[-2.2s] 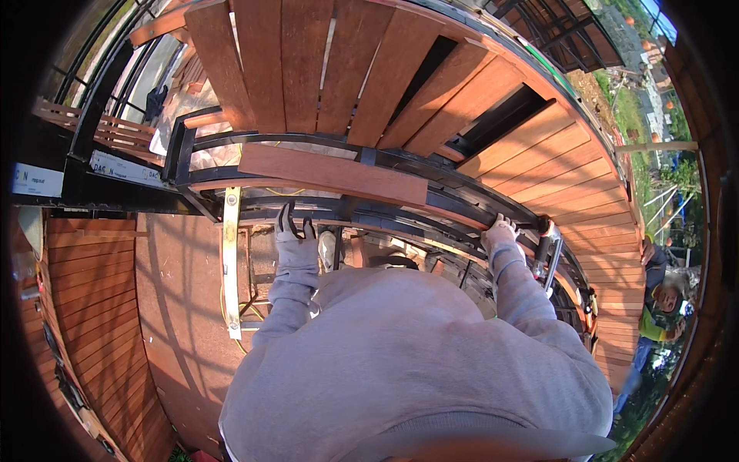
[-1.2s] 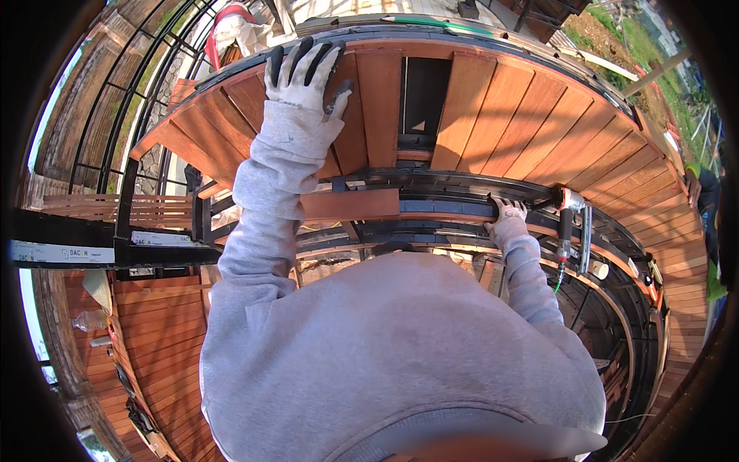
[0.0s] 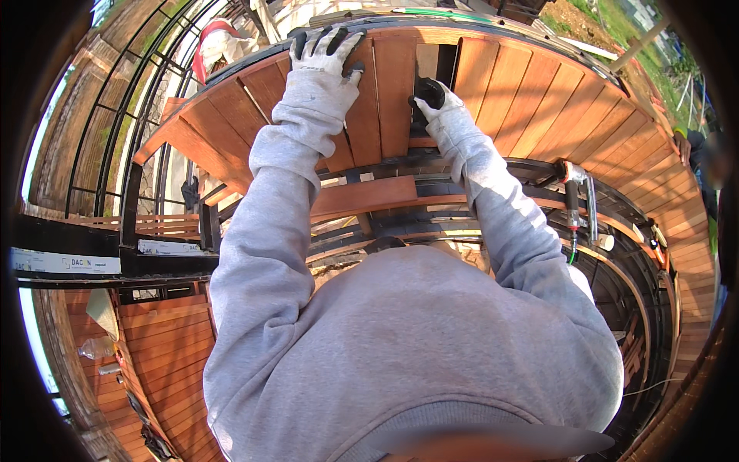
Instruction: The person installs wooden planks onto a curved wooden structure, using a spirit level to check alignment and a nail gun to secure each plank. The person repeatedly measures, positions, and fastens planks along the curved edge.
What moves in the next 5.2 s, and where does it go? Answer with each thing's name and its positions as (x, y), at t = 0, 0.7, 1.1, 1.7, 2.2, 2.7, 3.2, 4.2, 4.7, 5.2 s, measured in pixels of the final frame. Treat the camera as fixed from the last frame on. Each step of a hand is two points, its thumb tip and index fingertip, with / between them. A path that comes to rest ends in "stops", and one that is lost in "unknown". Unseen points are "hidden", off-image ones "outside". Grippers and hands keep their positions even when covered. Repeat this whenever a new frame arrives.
short reddish-brown wooden plank: (395, 96) (425, 90) (435, 93) (447, 92) (544, 158) (633, 194) (667, 212) (663, 182) (664, 228) (613, 342)
left hand: (354, 66)/(358, 30) (381, 51)/(386, 17) (412, 58)/(426, 30) (409, 66)/(427, 46) (506, 111)/(516, 92) (569, 47)/(565, 30) (495, 12)/(487, 9) (497, 19)/(489, 14) (498, 15)/(491, 10) (487, 22)/(474, 14)
right hand: (414, 100)/(422, 83) (442, 95)/(439, 85) (448, 106)/(446, 94) (442, 123)/(448, 103) (513, 194)/(519, 174) (604, 223)/(608, 210) (652, 218)/(654, 219) (644, 194)/(648, 198) (639, 225)/(641, 223) (608, 339)/(604, 340)

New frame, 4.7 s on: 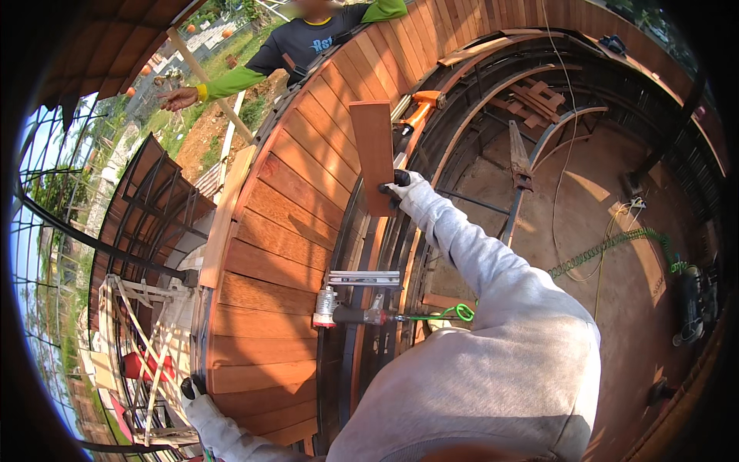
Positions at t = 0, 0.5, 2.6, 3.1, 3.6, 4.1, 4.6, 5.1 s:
short reddish-brown wooden plank: (375, 157) (523, 226) (580, 386) (580, 383) (599, 355) (616, 324) (628, 286) (647, 179)
left hand: (191, 383)/(187, 381) (198, 373)/(193, 376) (218, 380)/(200, 376) (453, 316)/(448, 313) (516, 291)/(512, 289) (553, 282)/(545, 282) (566, 217)/(561, 218) (615, 145)/(614, 148)
right hand: (379, 187)/(377, 179) (520, 229)/(520, 229) (581, 390)/(579, 394) (574, 395)/(571, 400) (610, 393)/(608, 398) (619, 351)/(617, 357) (626, 296)/(626, 303) (651, 184)/(652, 188)

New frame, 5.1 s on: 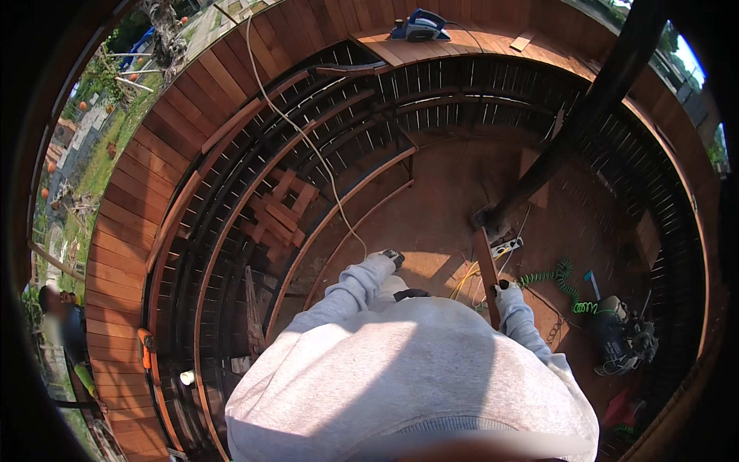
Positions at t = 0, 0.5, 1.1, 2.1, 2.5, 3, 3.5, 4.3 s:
short reddish-brown wooden plank: (488, 275) (373, 130) (309, 28) (319, 19) (318, 19) (349, 124) (387, 223) (293, 279)
left hand: (396, 266)/(397, 267) (395, 156)/(397, 141) (320, 29)/(312, 33) (329, 22)/(321, 26) (327, 24)/(319, 27) (356, 121)/(352, 130) (392, 219)/(387, 224) (399, 317)/(398, 320)
right hand: (493, 287)/(498, 285) (411, 148)/(406, 132) (420, 55)/(418, 48) (422, 67)/(418, 58) (422, 64)/(417, 55) (419, 60)/(416, 53) (418, 177)/(380, 191) (317, 272)/(309, 270)

